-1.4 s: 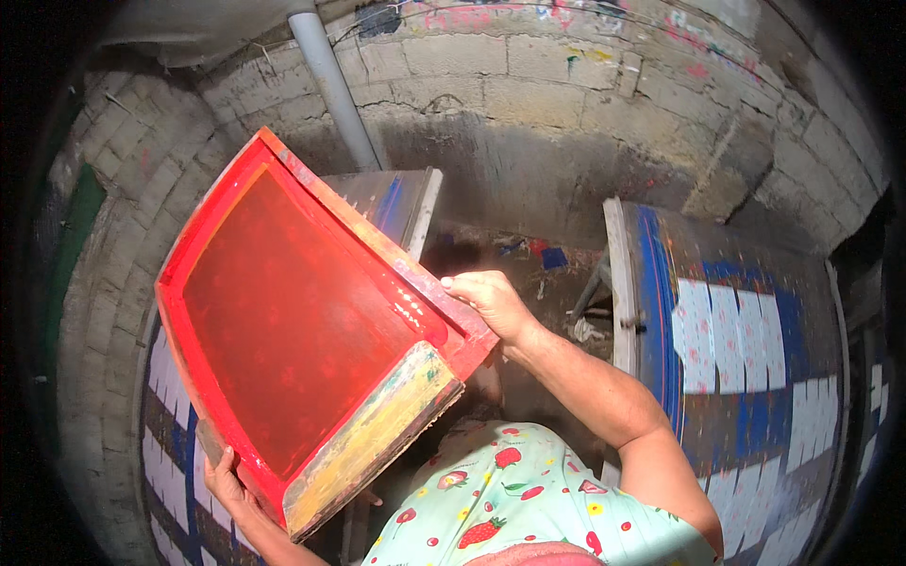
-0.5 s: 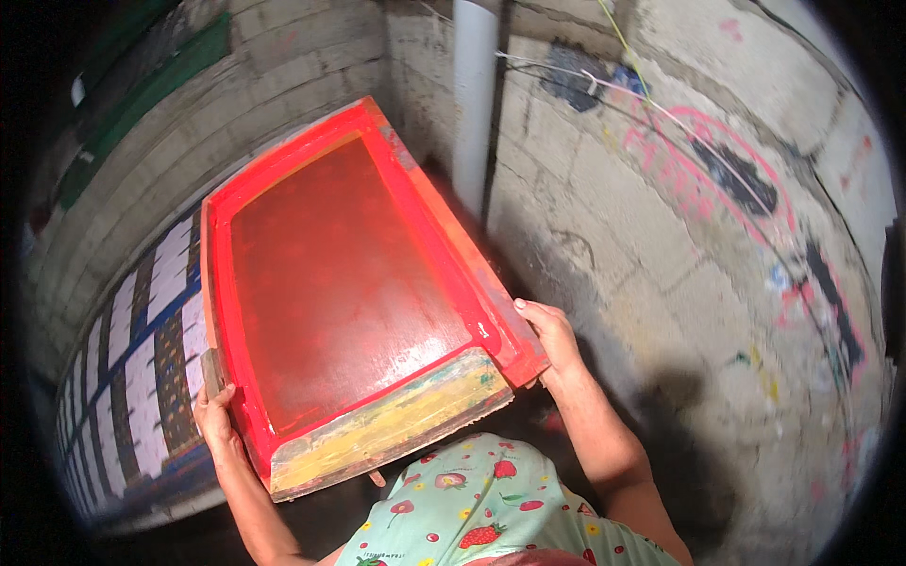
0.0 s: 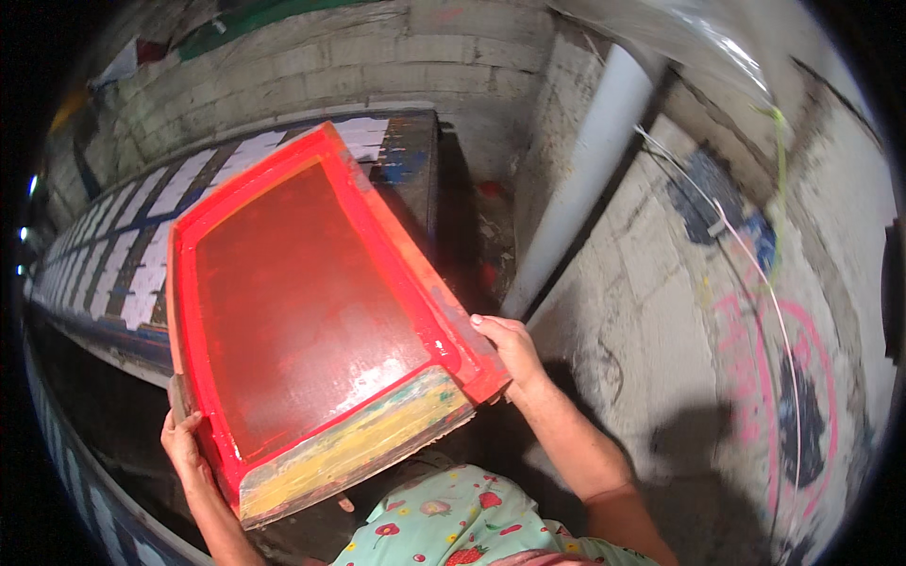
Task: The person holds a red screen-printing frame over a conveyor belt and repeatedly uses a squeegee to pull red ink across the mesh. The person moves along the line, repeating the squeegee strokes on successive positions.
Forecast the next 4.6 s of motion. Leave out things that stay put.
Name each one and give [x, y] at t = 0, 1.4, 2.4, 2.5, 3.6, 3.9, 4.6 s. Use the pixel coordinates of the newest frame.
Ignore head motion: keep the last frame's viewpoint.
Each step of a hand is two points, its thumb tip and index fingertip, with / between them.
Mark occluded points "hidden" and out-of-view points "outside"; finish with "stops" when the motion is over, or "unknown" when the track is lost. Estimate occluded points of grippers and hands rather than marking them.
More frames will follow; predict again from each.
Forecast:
red screen-printing frame: [309, 304] [224, 237] [364, 108] [383, 98] [395, 80] [399, 86] [407, 114]
yellow wooden squeegee: [357, 446] [315, 212] [422, 122] [439, 110] [453, 78] [462, 69] [445, 71]
left hand: [194, 419]/[185, 399] [181, 410]/[161, 415] [304, 168]/[284, 170] [326, 150]/[307, 151] [385, 115]/[369, 119] [439, 119]/[425, 124] [514, 144]/[517, 152]
right hand: [471, 318]/[459, 326] [337, 175]/[342, 182] [465, 102]/[458, 108] [480, 94]/[472, 100] [451, 69]/[448, 74] [428, 73]/[428, 79] [379, 91]/[379, 97]

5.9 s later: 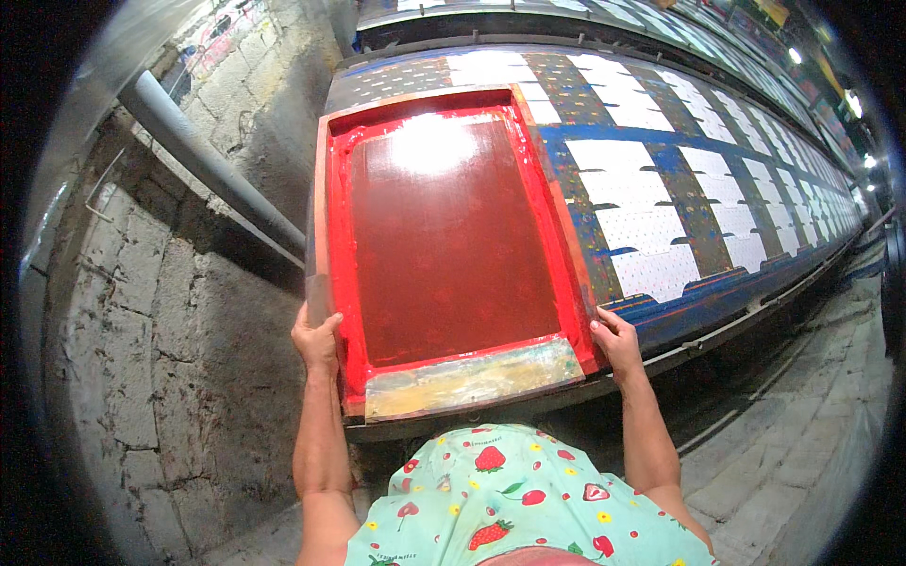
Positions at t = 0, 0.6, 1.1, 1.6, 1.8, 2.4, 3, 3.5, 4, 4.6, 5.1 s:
red screen-printing frame: [450, 241] [451, 250] [450, 251] [451, 244] [444, 250] [446, 252] [440, 252] [436, 243] [439, 259] [454, 252] [456, 251]
yellow wooden squeegee: [474, 381] [495, 369] [495, 369] [467, 377] [465, 368] [467, 373] [438, 180] [433, 130] [441, 180] [471, 355] [467, 384]
left hand: [339, 315]/[321, 292] [338, 315]/[321, 298] [316, 289]/[314, 283] [329, 259]/[323, 251] [331, 258]/[327, 251] [332, 261]/[330, 253] [320, 272]/[322, 273] [318, 276]/[319, 277] [319, 271]/[321, 273] [326, 258]/[329, 264] [316, 258]/[318, 266]
right hand: [591, 323]/[590, 307] [641, 346]/[632, 327] [464, 422]/[430, 406] [511, 386]/[488, 369] [490, 371]/[465, 357] [487, 375]/[461, 357] [442, 181]/[428, 179] [439, 131]/[426, 128] [445, 179]/[435, 176] [475, 358]/[466, 352] [470, 404]/[480, 379]

